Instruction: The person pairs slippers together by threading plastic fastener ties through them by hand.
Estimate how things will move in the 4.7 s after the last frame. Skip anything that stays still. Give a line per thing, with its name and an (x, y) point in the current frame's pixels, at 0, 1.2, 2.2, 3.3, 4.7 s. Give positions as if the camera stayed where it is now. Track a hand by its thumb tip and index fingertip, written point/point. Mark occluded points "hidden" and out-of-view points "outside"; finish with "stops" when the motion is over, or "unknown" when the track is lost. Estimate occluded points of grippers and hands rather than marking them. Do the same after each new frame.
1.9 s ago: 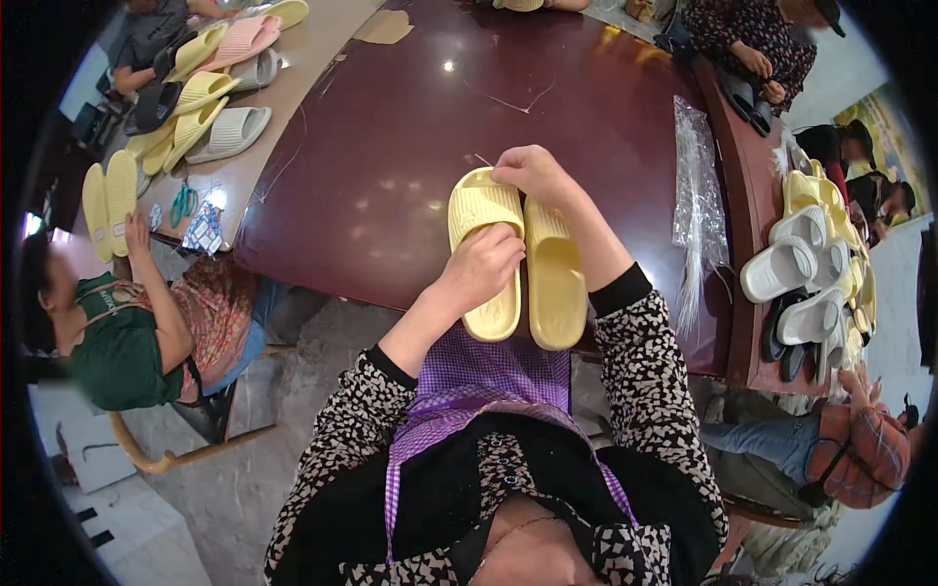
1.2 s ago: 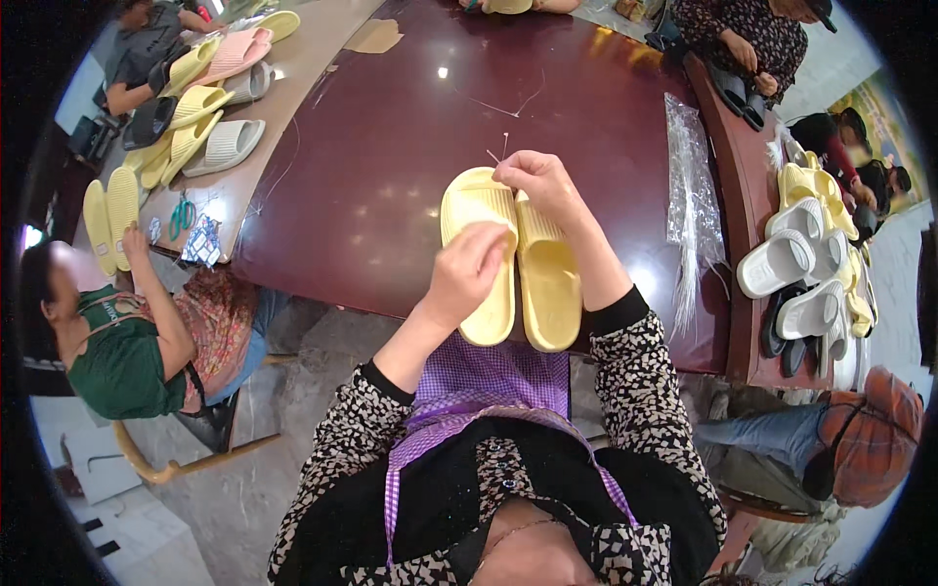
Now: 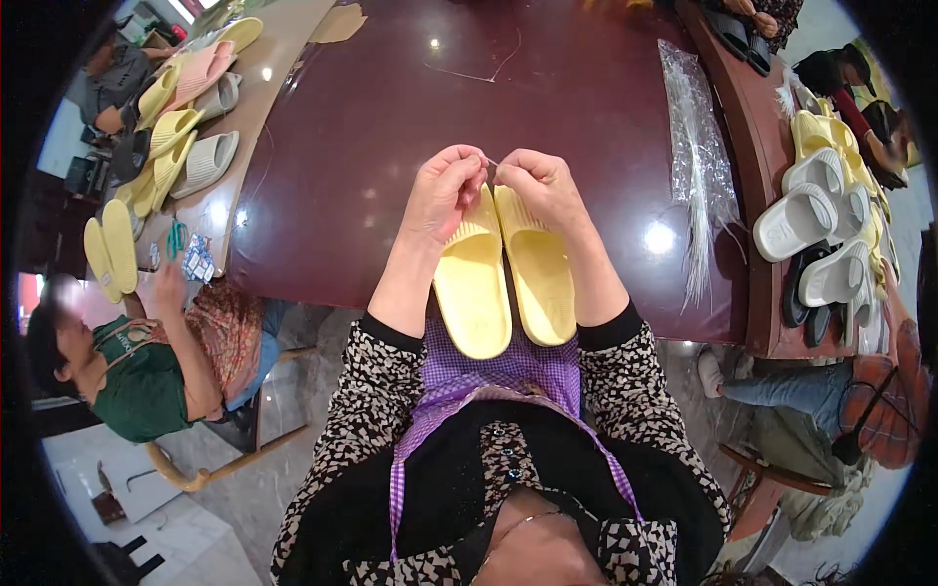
yellow slipper: (471, 272) (469, 270) (715, 146) hidden hidden
yellow slipper: (536, 264) (537, 254) (772, 130) hidden hidden
thin plastic fastener tie: (491, 163) (495, 144) hidden hidden hidden
left hand: (476, 158)/(481, 160) (466, 156)/(473, 147) (381, 167)/(382, 158) (289, 216)/(286, 209) (385, 266)/(389, 256)
right hand: (505, 172)/(501, 182) (535, 147)/(528, 149) (752, 149)/(752, 160) (451, 240)/(448, 234) (710, 289)/(714, 287)

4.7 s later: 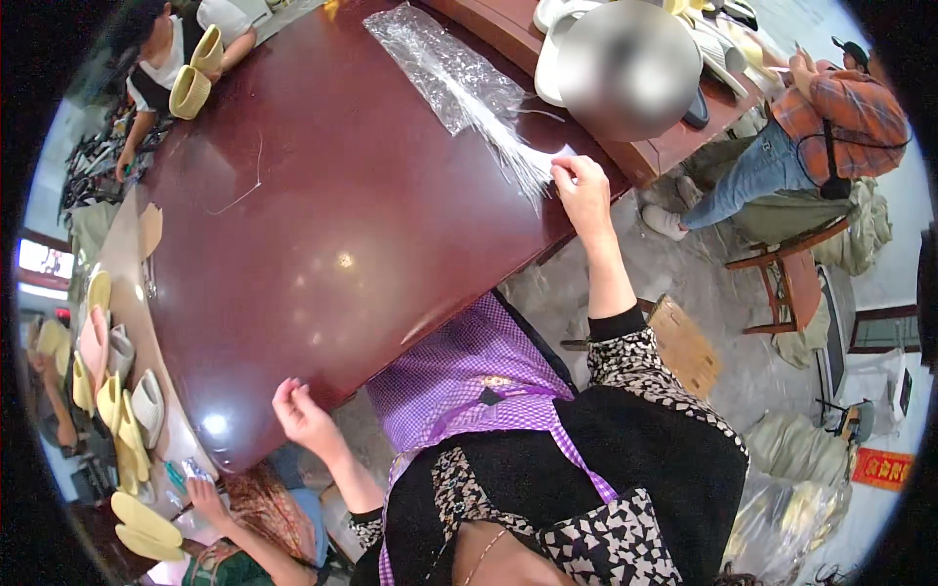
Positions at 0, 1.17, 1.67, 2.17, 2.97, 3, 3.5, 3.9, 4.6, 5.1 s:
clear bag of plastic ties: (463, 95) (450, 82) (448, 77) (436, 81) (418, 120) (421, 119) (437, 92) (427, 92) (430, 90) (422, 93)
thin plastic fastener tie: hidden hidden hidden hidden (422, 206) (423, 206) (394, 207) (432, 225) (425, 310) (341, 348)
left hand: (294, 390)/(290, 380) (351, 359)/(351, 350) (394, 241)/(395, 228) (406, 221)/(403, 209) (410, 208)/(414, 199) (410, 207)/(414, 199) (406, 213)/(416, 209) (429, 235)/(441, 234) (421, 315)/(432, 320) (324, 339)/(334, 329)
right hand: (555, 168)/(558, 163) (515, 131)/(519, 128) (515, 127)/(519, 126) (509, 149)/(507, 144) (441, 198)/(442, 169) (441, 195)/(442, 166) (468, 143)/(464, 123) (472, 140)/(469, 124) (474, 133)/(471, 120) (462, 134)/(467, 124)

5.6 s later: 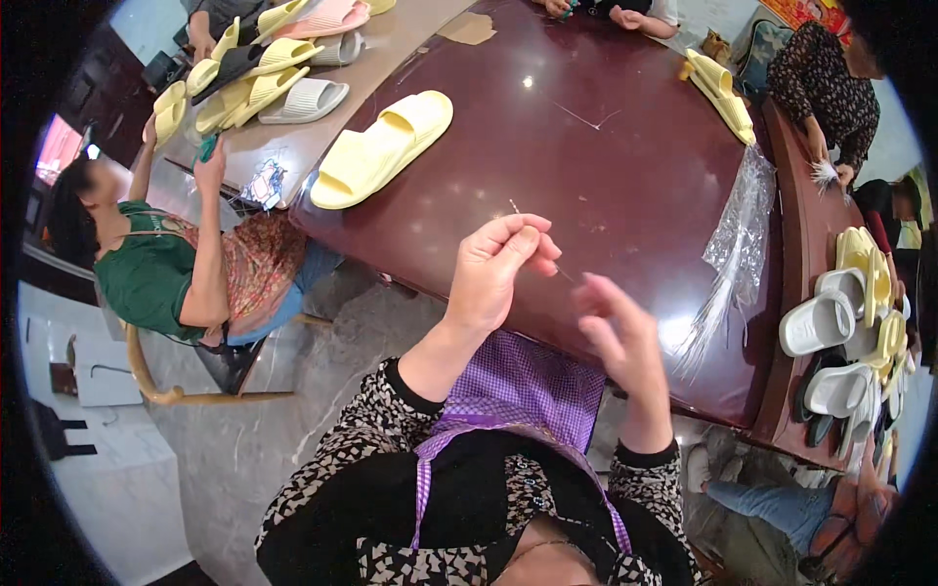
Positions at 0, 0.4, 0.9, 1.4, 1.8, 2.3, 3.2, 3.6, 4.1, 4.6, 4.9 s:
yellow slipper: (356, 166) (350, 163) (388, 166) (481, 206) (477, 199) (515, 247) (523, 242) stops
yellow slipper: (412, 127) (414, 121) (455, 126) (576, 202) (625, 198) (604, 266) (602, 273) stops
thin plastic fastener tie: (545, 252) (620, 227) (631, 207) (643, 201) (655, 285) (669, 205) (648, 270) (561, 377) (549, 368) (557, 355) (572, 304)
left hand: (525, 229)/(542, 224) (410, 155)/(405, 137) (411, 174)/(400, 167) (500, 246)/(501, 244) (448, 233)/(448, 230) (493, 234)/(493, 225) (570, 343)/(576, 342) (532, 371)/(543, 367) (526, 369)/(524, 368) (529, 349)/(530, 343) (545, 301)/(544, 295)
right hand: (596, 304)/(588, 285) (627, 249)/(613, 245) (633, 212)/(622, 209) (638, 201)/(626, 207) (701, 214)/(694, 214) (661, 201)/(655, 207) (646, 291)/(637, 288) (607, 338)/(600, 336) (588, 355)/(590, 349) (604, 332)/(605, 330) (615, 285)/(622, 280)

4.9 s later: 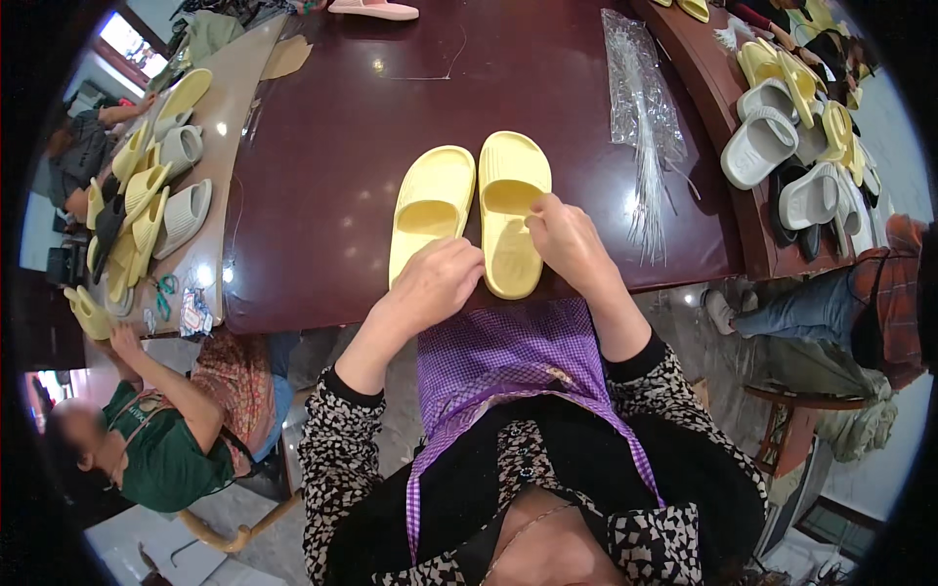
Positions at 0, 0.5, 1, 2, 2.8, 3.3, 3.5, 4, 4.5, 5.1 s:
yellow slipper: (431, 220) (431, 220) (431, 220) (436, 227) (445, 238) (457, 227) (458, 225) (457, 228) (458, 226) (463, 224)
thin plastic fastener tie: (506, 256) (512, 211) (507, 199) (437, 153) (465, 132) (471, 137) (470, 131) (470, 132) stops
left hand: (479, 269)/(475, 265) (471, 247)/(467, 244) (466, 240)/(460, 237) (454, 222)/(452, 213) (453, 135)/(454, 132) (463, 129)/(465, 124) (457, 126)/(459, 122) (463, 129)/(464, 128) (464, 134)/(466, 132) (470, 135)/(470, 134)
right hand: (537, 216)/(541, 207) (556, 169)/(558, 171) (528, 124)/(534, 125) (446, 155)/(446, 153) (470, 148)/(467, 145) (479, 150)/(476, 147) stops

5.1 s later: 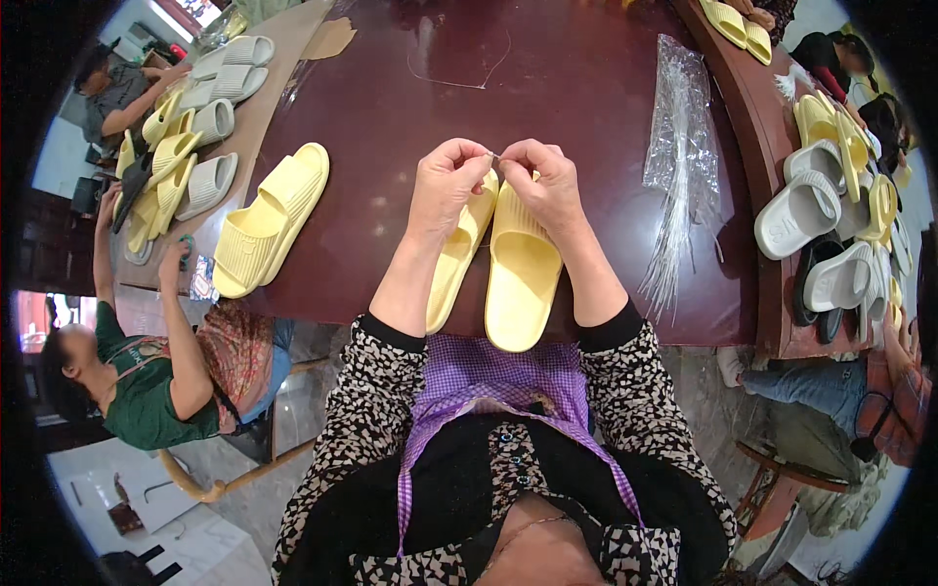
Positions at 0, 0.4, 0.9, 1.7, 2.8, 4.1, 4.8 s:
yellow slipper: (457, 256) (456, 255) (437, 243) (600, 180) (748, 107) stops
yellow slipper: (522, 265) (520, 264) (519, 255) (662, 134) (784, 114) stops
yellow slipper: (249, 245) (249, 245) (249, 245) (249, 245) (237, 245) (400, 262) (451, 249)
yellow slipper: (296, 185) (296, 185) (296, 185) (296, 185) (284, 188) (555, 242) (527, 248)
left hand: (488, 156)/(489, 155) (485, 153)/(488, 150) (398, 190)/(403, 183) unknown
right hand: (509, 164)/(506, 160) (506, 158)/(503, 154) (484, 271)/(498, 264) (633, 134)/(637, 117) (504, 194)/(493, 178) (597, 151)/(584, 149) (625, 217)/(627, 208)

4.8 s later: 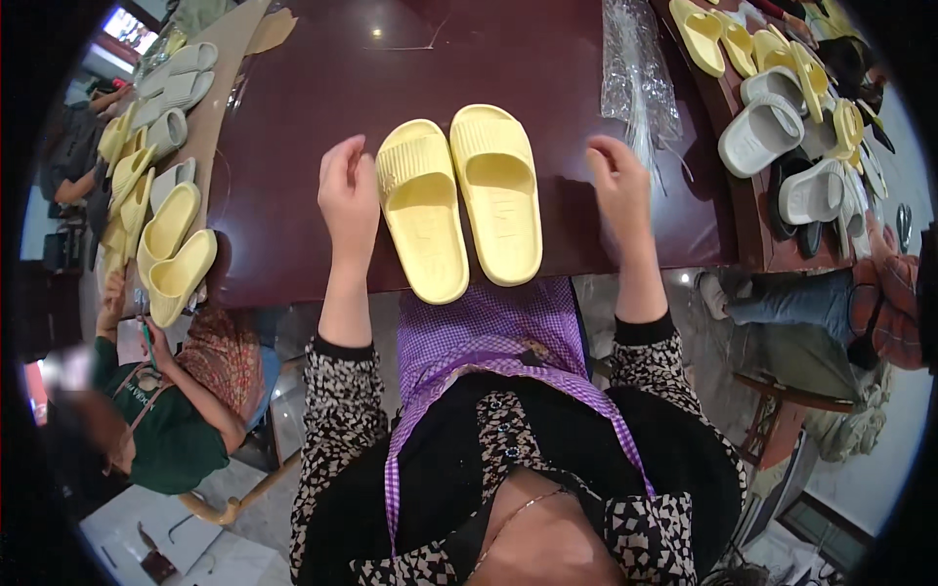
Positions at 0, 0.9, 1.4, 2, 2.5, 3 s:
clear bag of plastic ties: (639, 76) (639, 76) (639, 76) (639, 76) (635, 96) (637, 90)
thin plastic fastener tie: hidden hidden hidden (619, 217) (607, 202) (479, 264)
left hand: (367, 157)/(364, 140) (440, 265)/(447, 245) (489, 253)/(499, 231) (606, 206)/(618, 197) (596, 208)/(600, 208) (447, 236)/(455, 223)
right hand: (594, 151)/(594, 142) (659, 158)/(658, 160) (660, 178)/(661, 184) (635, 220)/(631, 224) (625, 146)/(631, 142) (638, 140)/(643, 138)

